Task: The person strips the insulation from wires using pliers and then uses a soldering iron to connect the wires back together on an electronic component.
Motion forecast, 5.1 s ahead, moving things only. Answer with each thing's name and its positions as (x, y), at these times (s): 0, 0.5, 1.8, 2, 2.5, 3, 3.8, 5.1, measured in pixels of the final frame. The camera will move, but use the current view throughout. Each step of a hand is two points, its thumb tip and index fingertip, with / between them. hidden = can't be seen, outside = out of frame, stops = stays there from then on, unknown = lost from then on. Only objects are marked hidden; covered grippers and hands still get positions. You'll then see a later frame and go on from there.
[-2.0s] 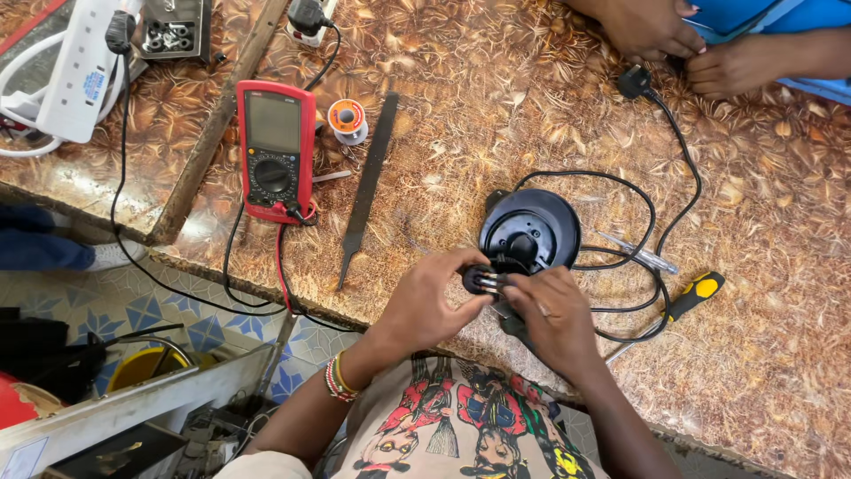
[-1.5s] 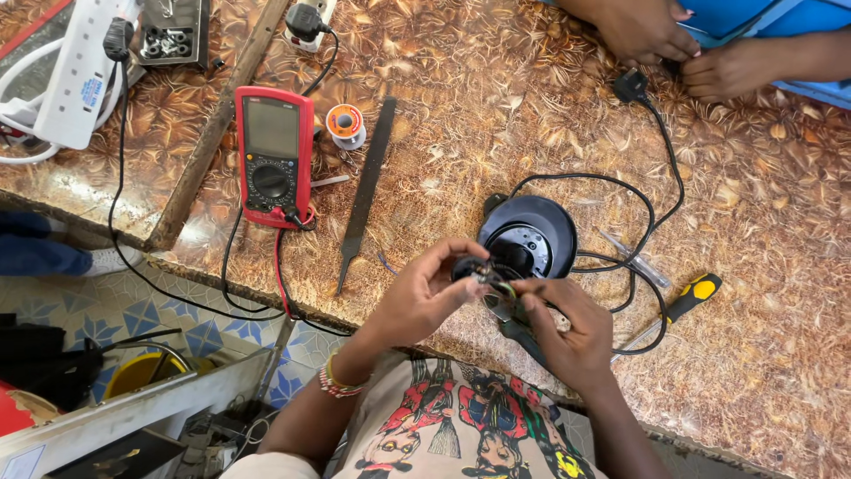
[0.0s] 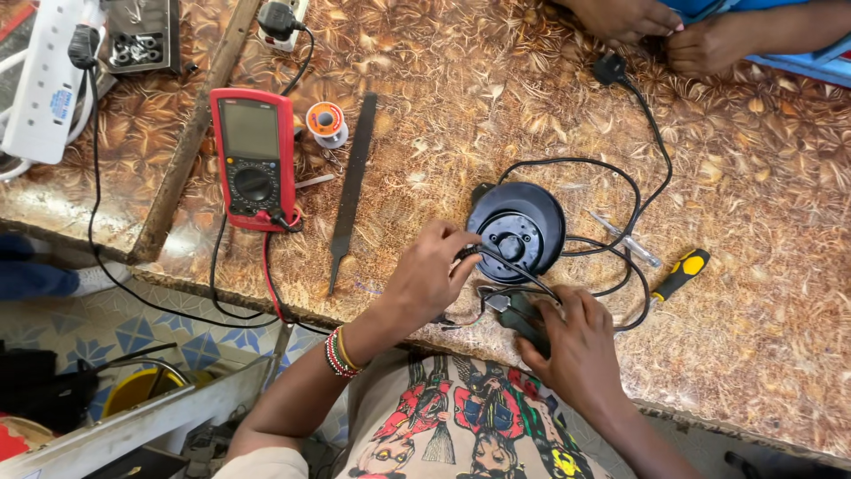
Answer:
green-handled cutting pliers: (521, 319) (597, 325) (514, 294) (498, 310) (509, 288) (480, 305) (531, 278) (493, 288)
black power cord with plug: (632, 220) (633, 207) (633, 199) (634, 201) (634, 201) (637, 200) (630, 192) (625, 191)
small round black connector: hidden (643, 266) (475, 214) (463, 222) (473, 253) (416, 338) hidden hidden
black ribbed cord sleeve: (467, 251) (439, 227) (420, 233) (427, 255) (425, 244) (423, 231) (447, 251) hidden
left hand: (480, 256)/(481, 238) (455, 223)/(459, 222) (447, 232)/(461, 220) (457, 260)/(466, 249) (458, 284)/(475, 281) (454, 237)/(459, 215) (466, 261)/(465, 235) (460, 253)/(463, 234)
right hand: (520, 343)/(541, 301) (587, 342)/(584, 351) (499, 312)/(500, 301) (490, 321)/(484, 309) (494, 308)/(481, 299) (464, 320)/(452, 299) (514, 282)/(531, 254) (485, 319)/(476, 317)

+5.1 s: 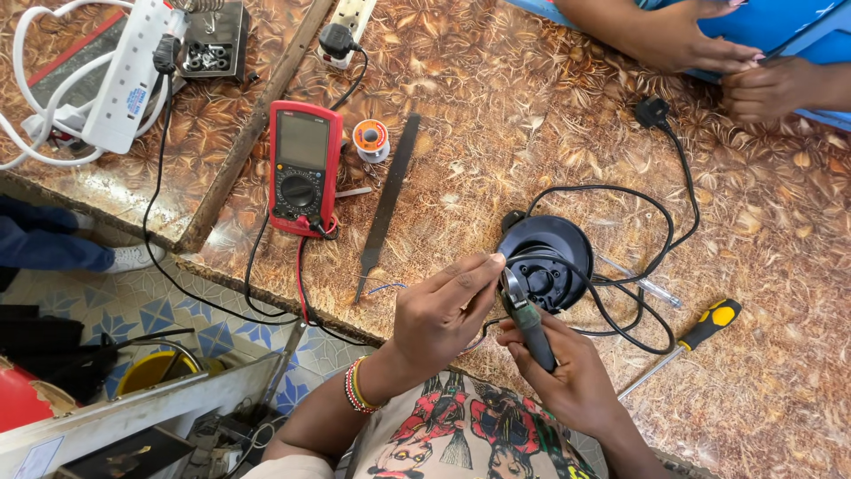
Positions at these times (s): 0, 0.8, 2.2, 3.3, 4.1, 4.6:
green-handled cutting pliers: (527, 319) (529, 324) (539, 330) (552, 380) stops
left hand: (495, 280)/(501, 263) (494, 284)/(497, 265) (504, 291)/(513, 275) (520, 313)/(526, 283) (523, 323)/(537, 290) (514, 328)/(512, 311)
right hand: (511, 346)/(501, 344) (506, 346)/(505, 350) (514, 344)/(513, 339) (548, 320)/(540, 303) (534, 324)/(541, 298) (554, 325)/(529, 308)

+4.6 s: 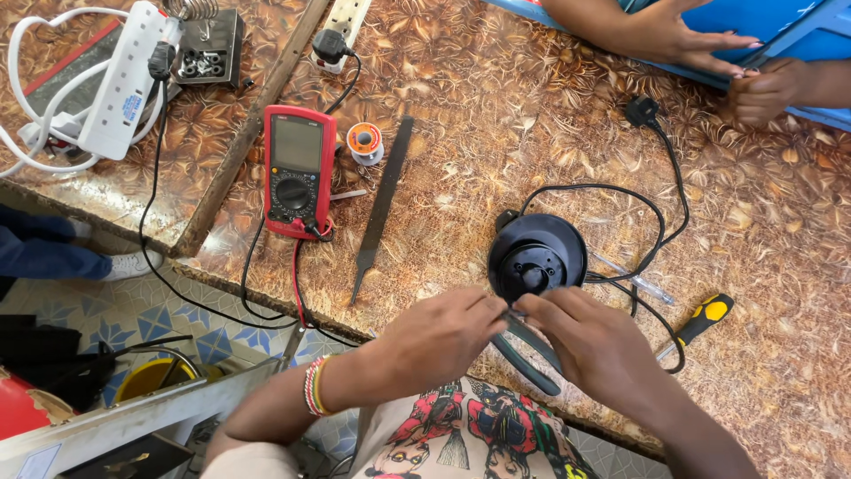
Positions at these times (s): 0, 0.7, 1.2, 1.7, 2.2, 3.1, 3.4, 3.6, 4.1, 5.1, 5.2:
left hand: (507, 326)/(505, 310) (519, 345)/(523, 346) (533, 354)/(530, 345) (507, 319)/(509, 301) (522, 322)/(529, 328) (533, 325)/(542, 302) (524, 317)/(529, 299) (540, 334)/(539, 307) (547, 356)/(562, 305) (498, 410)/(469, 392) (490, 423)/(462, 401)
right hand: (547, 324)/(522, 307) (563, 338)/(540, 346) (557, 319)/(531, 331) (565, 316)/(532, 302) (556, 346)/(533, 336) (569, 312)/(579, 290) (570, 310)/(558, 290) (566, 311)/(559, 295) (557, 317)/(555, 301) (540, 419)/(521, 388) (545, 428)/(519, 401)

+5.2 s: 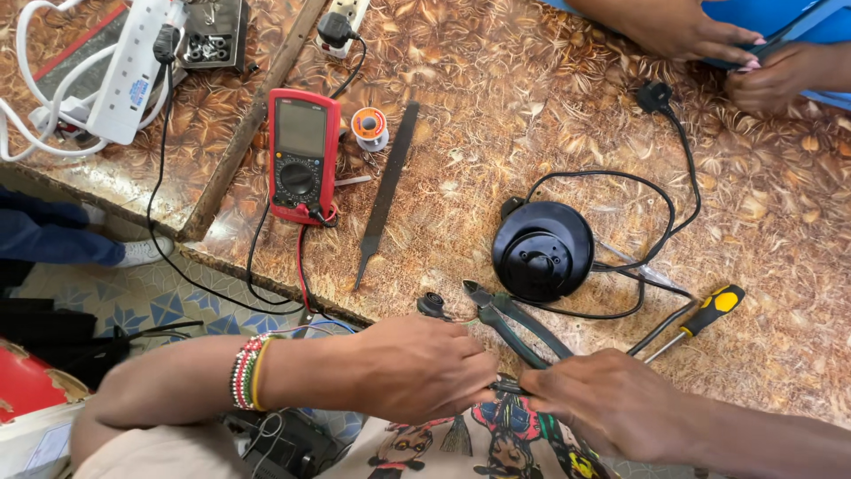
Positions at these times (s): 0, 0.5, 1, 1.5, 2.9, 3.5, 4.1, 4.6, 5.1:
green-handled cutting pliers: (508, 321) (508, 321) (504, 315) (552, 322) (538, 299) (537, 297) (540, 299) (626, 301) (589, 275)
black ribbed cord sleeve: hidden hidden (444, 249) (480, 249) hidden hidden hidden (484, 271) (490, 287)
left hand: (492, 402)/(464, 381) (469, 387)/(449, 367) (460, 257)/(476, 235) (490, 256)/(508, 226) (502, 265)/(518, 233) (501, 262)/(515, 238) (504, 264)/(522, 239) (511, 280)/(504, 261) (513, 311)/(531, 304)
right hand: (547, 409)/(522, 382) (529, 397)/(507, 397) (499, 372)/(518, 340) (543, 346)/(533, 348) (520, 327)/(512, 328) (518, 327)/(514, 330) (524, 321)/(522, 322) (570, 308)/(601, 273) (551, 305)/(549, 285)

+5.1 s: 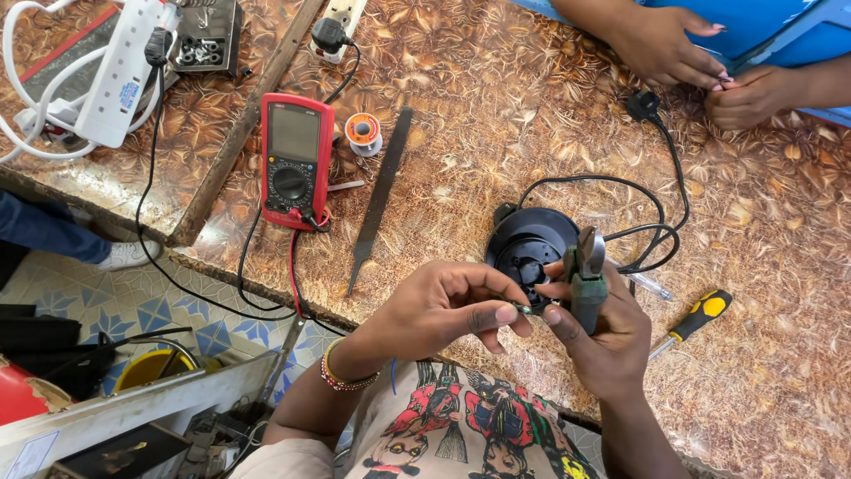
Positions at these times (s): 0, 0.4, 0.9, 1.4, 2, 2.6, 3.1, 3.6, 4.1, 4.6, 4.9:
green-handled cutting pliers: (585, 279) (585, 289) (572, 289) (578, 302) (599, 298) (591, 292) (538, 339) (539, 343) (539, 341) (535, 333) (512, 325)
black ribbed cord sleeve: (489, 290) (495, 304) (496, 282) (495, 283) (501, 275) (523, 287) hidden hidden hidden (478, 268) (477, 264)
left hand: (511, 314)/(529, 308) (514, 321)/(526, 307) (498, 288)/(518, 262) (506, 297)/(518, 283) (508, 290)/(523, 280) (524, 300)/(544, 284) (490, 270)/(505, 255) (477, 272)/(502, 261) (477, 277)/(500, 261) (488, 283)/(500, 259) (487, 277)/(500, 256)
right hand: (548, 309)/(546, 289) (547, 310)/(557, 287) (547, 298)/(573, 286) (557, 299)/(582, 296) (559, 291)/(577, 285) (538, 302)/(557, 287) (533, 371)/(511, 372) (532, 361)/(523, 378) (530, 357)/(520, 374) (523, 355)/(527, 371) (511, 349)/(522, 340)

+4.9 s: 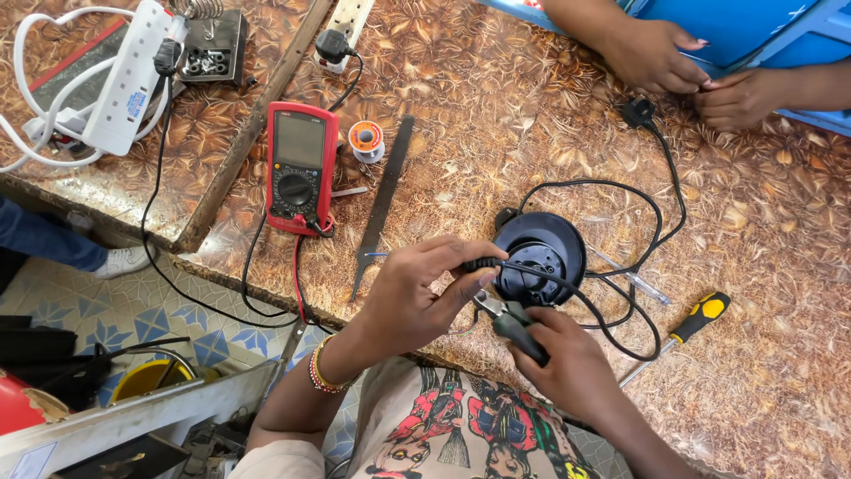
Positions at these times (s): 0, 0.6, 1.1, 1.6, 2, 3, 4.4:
green-handled cutting pliers: (513, 326) (521, 350) stops
black ribbed cord sleeve: (480, 263) (516, 302) (524, 308) (505, 339) hidden hidden (445, 223)
left hand: (490, 275)/(502, 255) (520, 317)/(524, 287) (517, 326)/(517, 288) (505, 323)/(458, 360) (513, 358)/(501, 388) (424, 330)/(403, 316) (498, 278)/(515, 267)
right hand: (512, 351)/(523, 342) (578, 318)/(547, 312) (547, 322)/(527, 349) (536, 358)/(535, 331) (531, 362)/(535, 328) (609, 387)/(587, 365) (528, 300)/(506, 301)

